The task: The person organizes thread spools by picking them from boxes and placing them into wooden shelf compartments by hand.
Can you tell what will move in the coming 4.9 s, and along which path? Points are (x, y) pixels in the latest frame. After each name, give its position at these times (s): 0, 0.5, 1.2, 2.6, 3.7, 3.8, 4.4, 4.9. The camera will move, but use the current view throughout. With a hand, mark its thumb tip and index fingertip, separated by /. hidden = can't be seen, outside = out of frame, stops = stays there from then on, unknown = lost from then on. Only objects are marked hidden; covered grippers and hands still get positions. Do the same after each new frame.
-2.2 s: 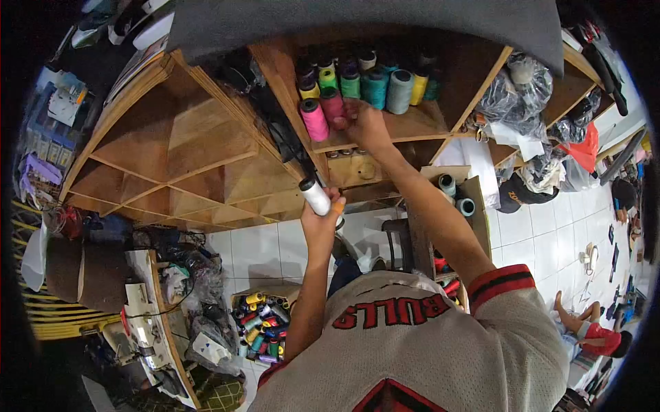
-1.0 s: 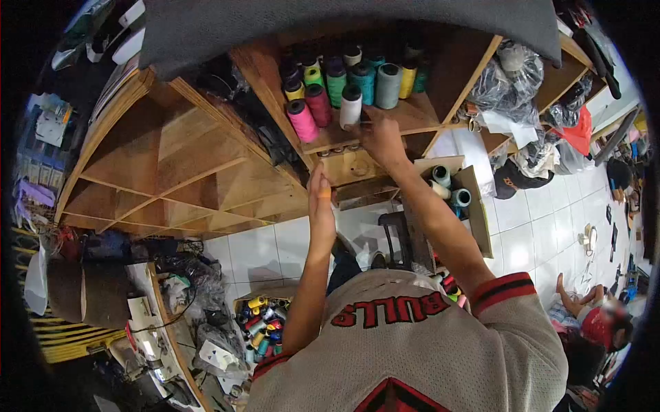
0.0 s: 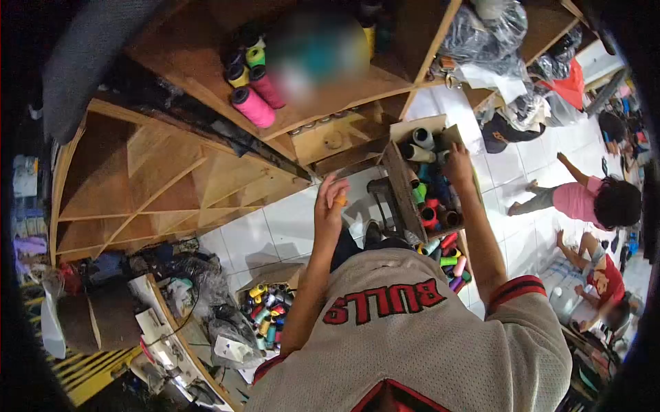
pale blue-grey thread spool: (445, 159) (452, 154) (345, 193) (339, 191) (345, 191) (345, 191) (375, 71) (374, 63)
pale blue-grey thread spool: (423, 138) (423, 138) (423, 138) (412, 138) (390, 44) (391, 45) (402, 38) (402, 38)
left hand: (340, 192)/(334, 174) (347, 192)/(345, 177) (330, 196)/(337, 185) (328, 191)/(333, 179) (335, 190)/(337, 175) (336, 190)/(337, 175) (384, 82)/(356, 55) (382, 85)/(354, 69)
right hand: (448, 157)/(451, 143) (462, 159)/(464, 148) (433, 135)/(429, 142) (409, 131)/(422, 123) (391, 70)/(407, 70) (391, 70)/(406, 72) (439, 165)/(442, 160) (420, 199)/(433, 190)

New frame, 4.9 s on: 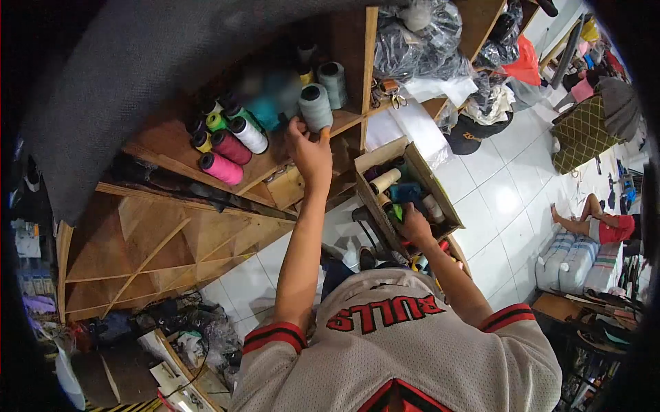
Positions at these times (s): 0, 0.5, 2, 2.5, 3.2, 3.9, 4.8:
red thread spool: (406, 235) (408, 234) (346, 103) stops
navy thread spool: hidden hidden hidden (410, 189) (412, 197) (307, 233) (288, 107)
cream thread spool: (386, 180) (386, 180) (386, 180) (386, 180) (386, 180) hidden (413, 191)
left hand: (328, 126)/(300, 116) (328, 125)/(304, 117) (342, 149)/(331, 129) (341, 188)/(336, 174) (367, 224)/(363, 210) (320, 244)/(313, 236) (304, 133)/(282, 125)
right hand: (395, 220)/(406, 208) (406, 246)/(402, 219) (339, 123)/(361, 113) (408, 184)/(412, 180) (405, 212)/(412, 200) (377, 170)/(393, 173) (413, 197)/(412, 195)

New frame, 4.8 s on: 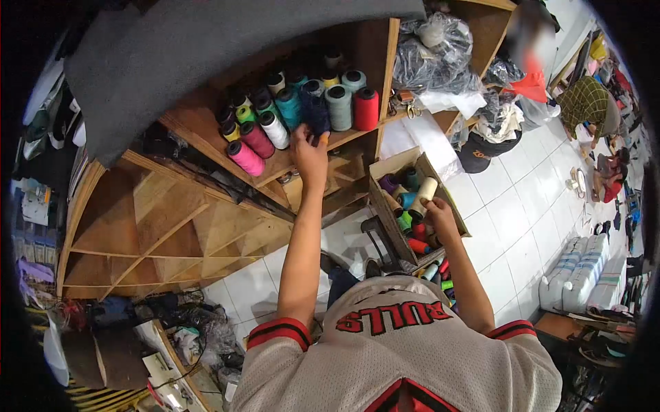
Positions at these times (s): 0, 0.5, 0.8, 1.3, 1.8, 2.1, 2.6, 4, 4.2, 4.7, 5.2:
cream thread spool: (424, 195) (325, 152) (300, 137) (298, 123) stops
green thread spool: hidden hidden hidden hidden hidden (384, 206) (272, 152) stops
left hand: (326, 133)/(306, 124) (321, 183)/(307, 167) (299, 155)/(292, 147) (307, 143)/(297, 144) (347, 211)/(343, 207) (386, 227)/(385, 220) (290, 165)/(269, 161) (354, 220)/(339, 206) (344, 218)/(330, 203) (370, 232)/(362, 215) (361, 243)/(354, 228)
right hand: (424, 200)/(423, 200) (326, 171)/(335, 144) (307, 154)/(312, 134) (391, 203)/(392, 197) (412, 225)/(410, 231) (402, 225)/(396, 219) (383, 215)/(382, 201) (398, 227)/(409, 233) (400, 227)/(411, 232) (394, 226)/(409, 227) (399, 223)/(419, 222)

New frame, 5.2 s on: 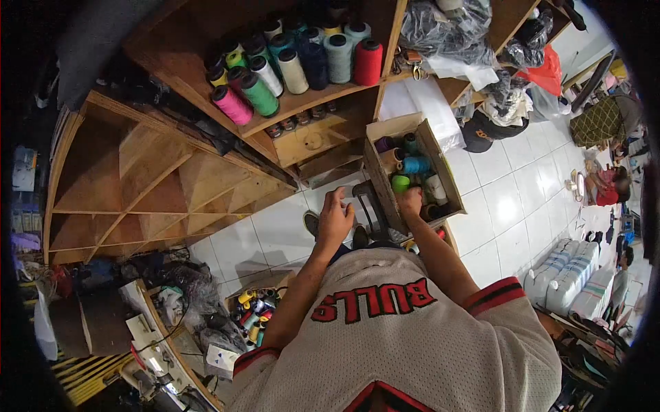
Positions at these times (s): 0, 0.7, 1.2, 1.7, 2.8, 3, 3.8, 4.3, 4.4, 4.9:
neon green thread spool: (400, 184) (363, 191) (228, 216) (165, 244) (257, 228) (265, 226) (257, 227) (255, 228) (253, 228) (241, 204)
tan thread spool: (390, 159) (389, 160) (339, 182) (286, 206) hidden hidden hidden hidden hidden hidden
left hand: (350, 205)/(343, 188) (368, 205)/(356, 178) (242, 218)/(227, 210) (172, 246)/(165, 236) (263, 228)/(265, 223) (271, 225)/(272, 221) (263, 228)/(265, 223) (263, 226)/(262, 223) (262, 228)/(257, 225) (266, 228)/(248, 236)
right hand: (393, 189)/(413, 191) (392, 164)/(395, 161) (394, 169)/(395, 167) (281, 223)/(283, 204) (236, 162)/(239, 155) (238, 158)/(241, 152) (244, 156)/(249, 152) (240, 178)/(245, 175) (240, 212)/(246, 207) (238, 198)/(239, 190)

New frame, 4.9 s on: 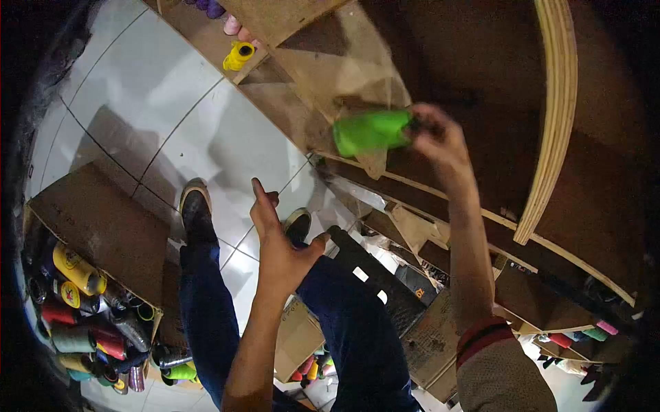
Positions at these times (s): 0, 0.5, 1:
neon green thread spool: (373, 132) (442, 84) (441, 83)
left hand: (321, 237)/(253, 180) (315, 242)/(254, 184) (319, 239)/(269, 182)
right hand: (414, 139)/(407, 115) (453, 61)/(453, 68) (446, 73)/(445, 78)

